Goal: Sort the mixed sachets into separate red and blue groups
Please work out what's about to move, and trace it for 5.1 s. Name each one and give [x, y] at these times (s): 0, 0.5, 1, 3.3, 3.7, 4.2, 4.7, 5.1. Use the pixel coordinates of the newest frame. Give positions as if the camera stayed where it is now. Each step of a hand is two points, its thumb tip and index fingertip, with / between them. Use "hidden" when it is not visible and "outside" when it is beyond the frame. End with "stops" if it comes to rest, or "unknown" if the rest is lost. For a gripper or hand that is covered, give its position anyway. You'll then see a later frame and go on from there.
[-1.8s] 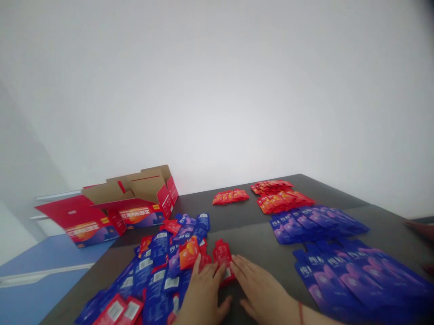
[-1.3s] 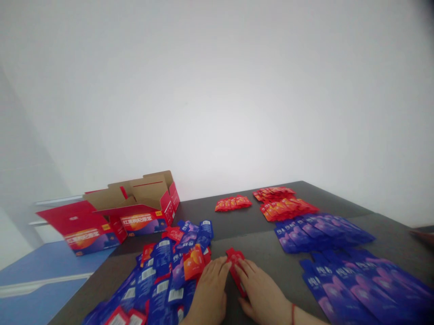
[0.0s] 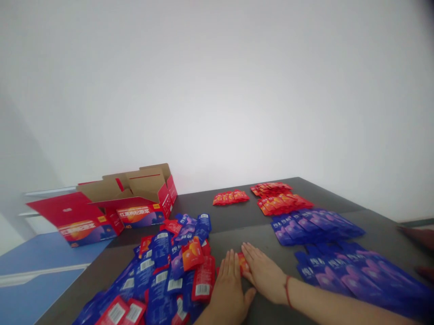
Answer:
red sachet: [192, 253] [192, 253] [192, 253] [192, 256] [191, 255] [247, 284] [251, 292] [250, 294]
left hand: [252, 291]/[237, 257] [236, 270]/[237, 256] [236, 261]/[239, 259] [257, 283]/[260, 286] [268, 321]/[274, 318] [239, 274]/[236, 280] [242, 296]/[246, 276] outside/[243, 288]
right hand: [244, 270]/[240, 249] [254, 265]/[242, 256] [250, 260]/[250, 265] [197, 263]/[189, 243] [202, 262]/[191, 251] [252, 272]/[251, 276] [260, 285]/[243, 264] [268, 310]/[253, 278]

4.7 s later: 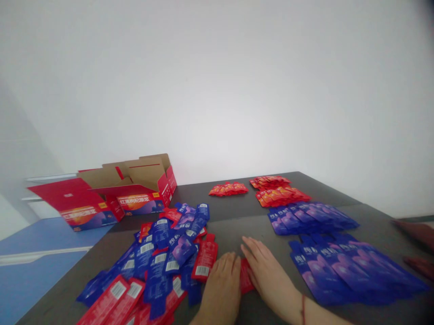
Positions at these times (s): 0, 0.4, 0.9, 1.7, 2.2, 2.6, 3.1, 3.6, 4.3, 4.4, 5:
red sachet: [244, 275] [244, 278] [245, 272] [242, 270] [238, 212] [236, 184] [223, 189] stops
left hand: [236, 279]/[241, 262] [247, 319]/[237, 273] [239, 275]/[238, 272] [245, 306]/[237, 268] [231, 261]/[237, 258] [238, 226]/[243, 222] [217, 191]/[214, 187] [221, 193]/[220, 190] [224, 193]/[222, 189] [222, 193]/[222, 190] [199, 182]/[202, 178]
right hand: [253, 271]/[238, 251] [260, 292]/[247, 264] [253, 272]/[250, 269] [261, 281]/[245, 259] unknown

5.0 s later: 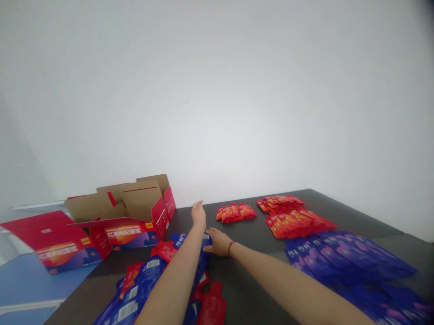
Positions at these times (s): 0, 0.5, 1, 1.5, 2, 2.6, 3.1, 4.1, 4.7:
blue sachet: [205, 244] [215, 254] [241, 285] outside outside outside outside outside outside
left hand: [200, 207]/[203, 201] [208, 228]/[208, 218] [230, 292]/[234, 295] outside outside outside/[282, 303] outside outside outside
right hand: [207, 250]/[206, 233] [206, 235]/[207, 230] [246, 292]/[238, 291] outside outside outside/[325, 311] outside outside/[392, 312] [420, 323]/[391, 295]

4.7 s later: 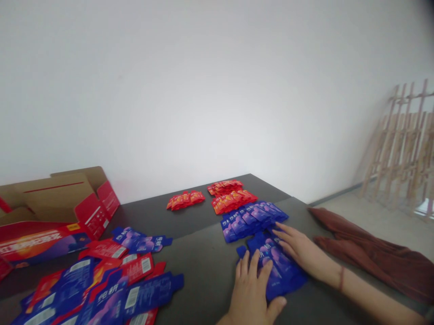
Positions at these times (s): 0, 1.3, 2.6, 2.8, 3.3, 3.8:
blue sachet: [256, 270] [246, 285] stops
blue sachet: [151, 294] [168, 264] [183, 260] [184, 262] [178, 255] [181, 266]
left hand: [287, 307]/[272, 263] [168, 254]/[175, 244] [183, 279]/[181, 256] [177, 280]/[184, 255] [179, 261]/[180, 260] [181, 281]/[184, 285]
right hand: [279, 245]/[273, 235] [164, 281]/[158, 285] [186, 276]/[187, 250] [188, 268]/[185, 250] [185, 254]/[188, 257] [184, 251]/[185, 257]

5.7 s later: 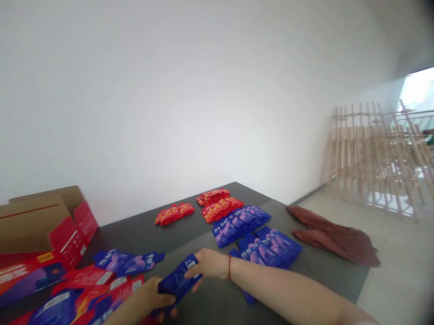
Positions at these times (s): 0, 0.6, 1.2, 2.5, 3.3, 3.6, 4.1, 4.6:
blue sachet: [179, 281] [268, 246] [269, 251] hidden hidden hidden hidden hidden
red sachet: outside outside outside [172, 302] [177, 296] [179, 293] [178, 279] [175, 212]
left hand: [179, 300]/[177, 305] [178, 280]/[178, 281] [158, 283]/[161, 284] [164, 287]/[166, 291] [179, 321]/[171, 292] [172, 316]/[178, 288] [165, 292]/[169, 291] [170, 231]/[162, 221]
right hand: [180, 275]/[182, 276] [271, 246]/[259, 240] [283, 262]/[264, 249] [188, 284]/[180, 276] [186, 307]/[185, 275] [188, 297]/[177, 294] [184, 272]/[180, 279] [185, 208]/[181, 208]

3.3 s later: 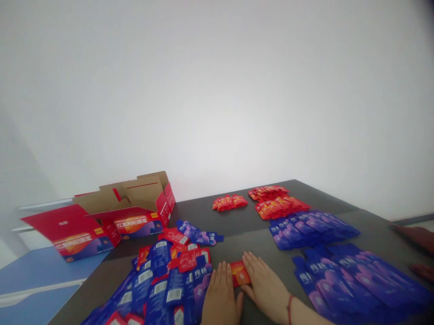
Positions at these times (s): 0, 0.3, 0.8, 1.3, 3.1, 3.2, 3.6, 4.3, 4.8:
red sachet: [237, 274] [239, 272] [241, 261] [232, 200] hidden hidden hidden hidden hidden
blue sachet: [207, 238] [207, 238] [207, 238] [207, 238] [213, 235] [218, 234] [227, 254] [241, 273] [243, 272]
left hand: [238, 296]/[230, 268] [232, 288]/[236, 268] [227, 266]/[230, 267] [226, 216]/[219, 206] [210, 220]/[209, 209] [209, 223]/[204, 212] [228, 251]/[231, 256] [246, 284]/[246, 281] [231, 283]/[235, 287]
right hand: [246, 287]/[242, 259] [247, 280]/[236, 272] [245, 257]/[241, 261] [240, 198]/[235, 197] [221, 239]/[215, 240] [224, 239]/[217, 240] [235, 259]/[228, 245] [239, 251]/[245, 257] [253, 270]/[243, 269]

